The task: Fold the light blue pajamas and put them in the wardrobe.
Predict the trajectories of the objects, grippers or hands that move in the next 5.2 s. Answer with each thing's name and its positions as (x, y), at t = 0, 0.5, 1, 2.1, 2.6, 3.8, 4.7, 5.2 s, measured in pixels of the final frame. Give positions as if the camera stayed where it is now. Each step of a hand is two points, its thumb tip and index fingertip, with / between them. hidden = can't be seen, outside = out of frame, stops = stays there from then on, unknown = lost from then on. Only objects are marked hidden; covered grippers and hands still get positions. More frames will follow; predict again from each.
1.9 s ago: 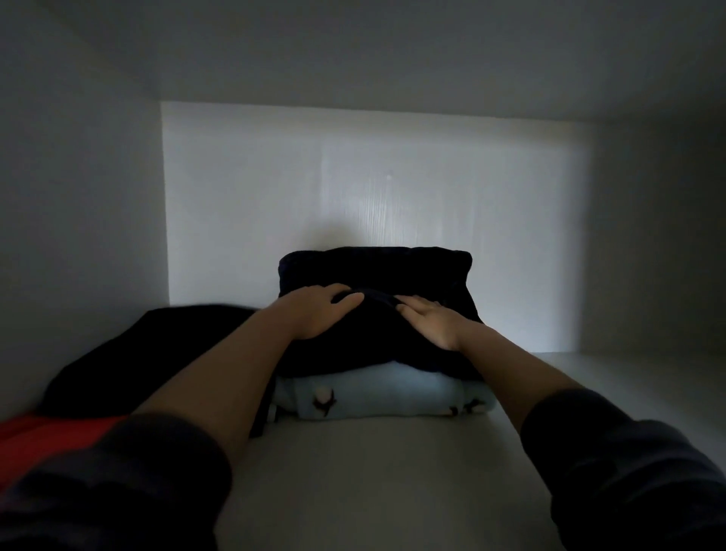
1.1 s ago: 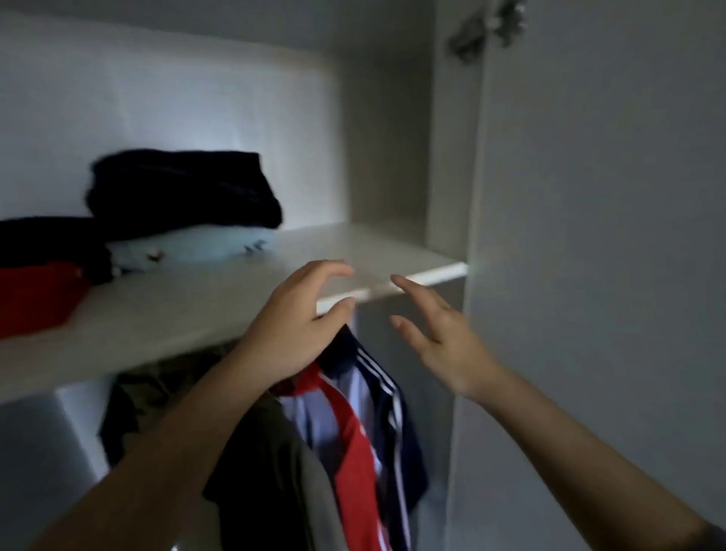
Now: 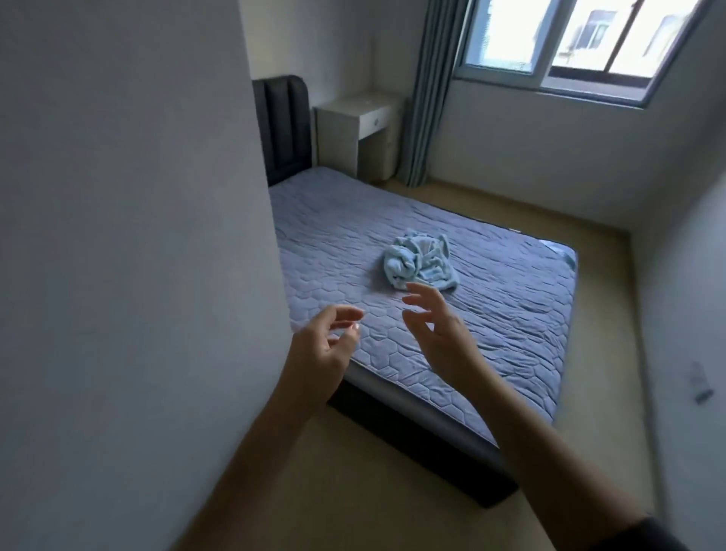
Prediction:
light blue pajama top: (419, 262) (419, 262) (419, 262) (406, 290) (407, 295) (396, 295) (504, 125) (501, 121)
left hand: (355, 326)/(365, 316) (407, 263)/(413, 262) (396, 290)/(393, 288) (385, 322)/(384, 324) (399, 292)/(393, 274) (356, 287)/(361, 284) outside outside
right hand: (404, 311)/(403, 284) (451, 264)/(453, 257) (416, 296)/(429, 282) (424, 303)/(431, 306) (410, 305)/(411, 304) (406, 280)/(404, 281) (598, 13)/(595, 14) outside

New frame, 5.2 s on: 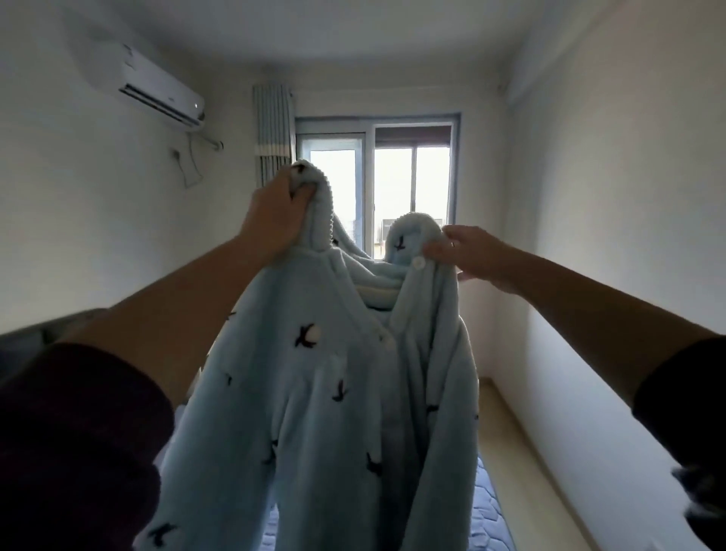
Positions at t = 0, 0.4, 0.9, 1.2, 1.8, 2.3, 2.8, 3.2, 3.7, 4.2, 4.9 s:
light blue pajama top: (346, 398) (363, 450) outside outside outside outside outside outside outside outside outside
left hand: (307, 178)/(303, 172) (318, 294)/(318, 290) (330, 520)/(323, 507) outside outside outside outside outside outside outside outside
right hand: (420, 245)/(426, 255) (405, 340)/(411, 329) (409, 533)/(415, 525) outside outside outside outside outside outside outside outside

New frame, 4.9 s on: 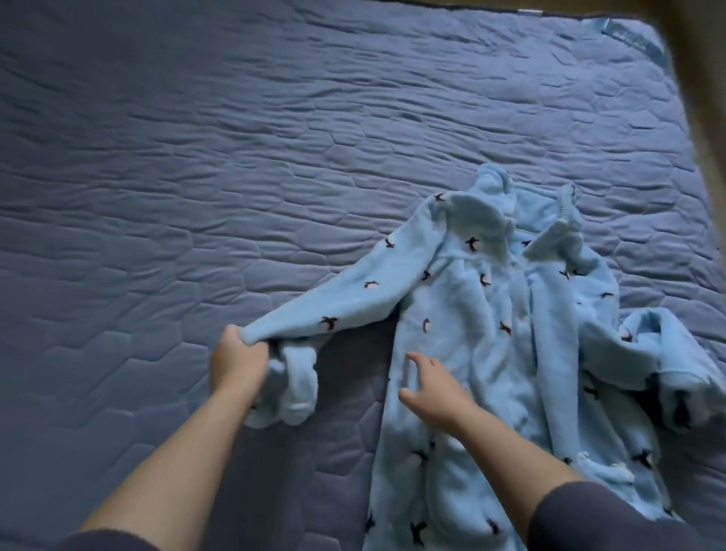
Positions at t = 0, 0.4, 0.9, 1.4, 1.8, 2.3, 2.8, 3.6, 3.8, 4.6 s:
light blue pajama top: (516, 369) (471, 327) (460, 330) (435, 319) (422, 315) (491, 352) (491, 352) (571, 376) (608, 376) (555, 402)
left hand: (251, 342)/(251, 341) (71, 281)/(37, 251) (165, 318)/(139, 304) (76, 325)/(80, 316) (102, 311)/(110, 317) (206, 333)/(193, 295) (465, 431)/(460, 383) (688, 382)/(671, 342) (713, 418)/(689, 380) outside/(610, 503)
right hand: (399, 385)/(406, 348) (289, 320)/(296, 274) (314, 333)/(307, 298) (306, 320)/(305, 310) (287, 324)/(284, 291) (329, 333)/(326, 300) (595, 380)/(609, 350) outside outside (697, 542)/(680, 515)

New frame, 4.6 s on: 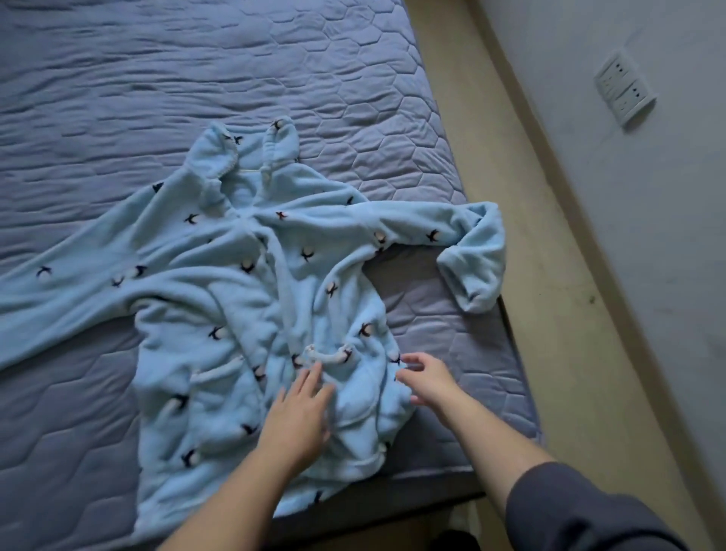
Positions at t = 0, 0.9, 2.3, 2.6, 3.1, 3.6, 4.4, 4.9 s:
light blue pajama top: (272, 312) (225, 352) (230, 360) (231, 362) (226, 367) (226, 367) (229, 353) (246, 327)
left hand: (326, 421)/(335, 374) outside outside outside (220, 529)/(221, 523) (339, 363)/(347, 366) (427, 253)/(422, 247) (469, 237)/(465, 241)
right hand: (396, 376)/(399, 361) (351, 504)/(357, 484) (321, 544)/(309, 520) outside/(316, 543) (368, 482)/(371, 479) (476, 350)/(473, 354) (491, 229)/(489, 232) (541, 220)/(539, 220)

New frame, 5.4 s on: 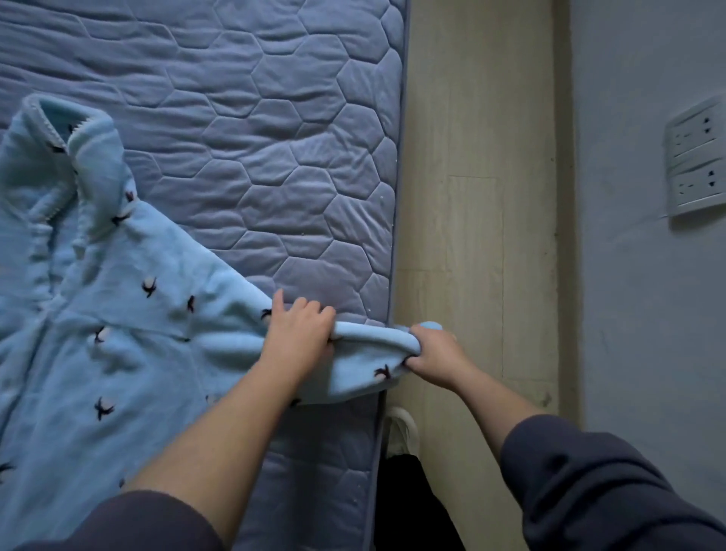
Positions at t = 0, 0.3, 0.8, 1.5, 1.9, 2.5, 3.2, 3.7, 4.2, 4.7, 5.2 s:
light blue pajama top: (51, 420) (60, 404) (80, 398) (97, 367) (95, 387) (27, 446) outside outside (70, 419) (89, 388) (140, 383)
left hand: (327, 330)/(327, 319) (328, 283)/(324, 277) (362, 358)/(343, 315) (247, 298)/(263, 262) (291, 306)/(254, 277) (393, 409)/(403, 403) outside outside outside (126, 290)/(124, 288) (211, 241)/(188, 257)
right hand: (410, 357)/(409, 347) (512, 381)/(521, 378) (537, 346)/(528, 343) (533, 354)/(537, 353) (541, 353)/(542, 364) (496, 383)/(481, 372) outside outside outside/(1, 529) (157, 406)/(163, 392) (159, 427)/(170, 401)

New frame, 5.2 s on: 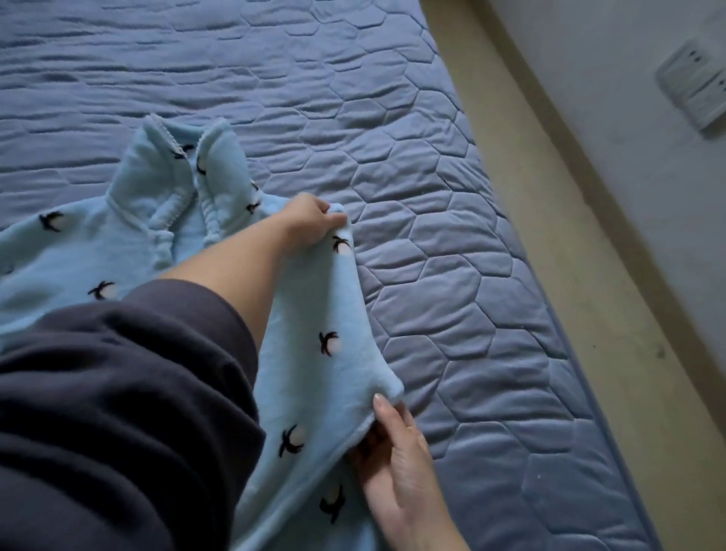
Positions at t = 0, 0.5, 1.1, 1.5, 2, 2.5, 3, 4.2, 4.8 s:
light blue pajama top: (272, 409) (219, 430) (174, 438) (142, 469) (142, 469) (142, 469) (130, 402) (276, 430) (250, 427)
left hand: (343, 211)/(327, 228) (336, 244)/(325, 203) (353, 350)/(338, 295) (262, 491)/(241, 420) outside outside outside (3, 452)/outside outside
right hand: (361, 404)/(356, 378) (364, 385)/(358, 374) (380, 398)/(402, 399) (363, 418)/(373, 349) (114, 527)/(97, 395) outside outside (241, 532)/(292, 442) (236, 418)/(243, 410)

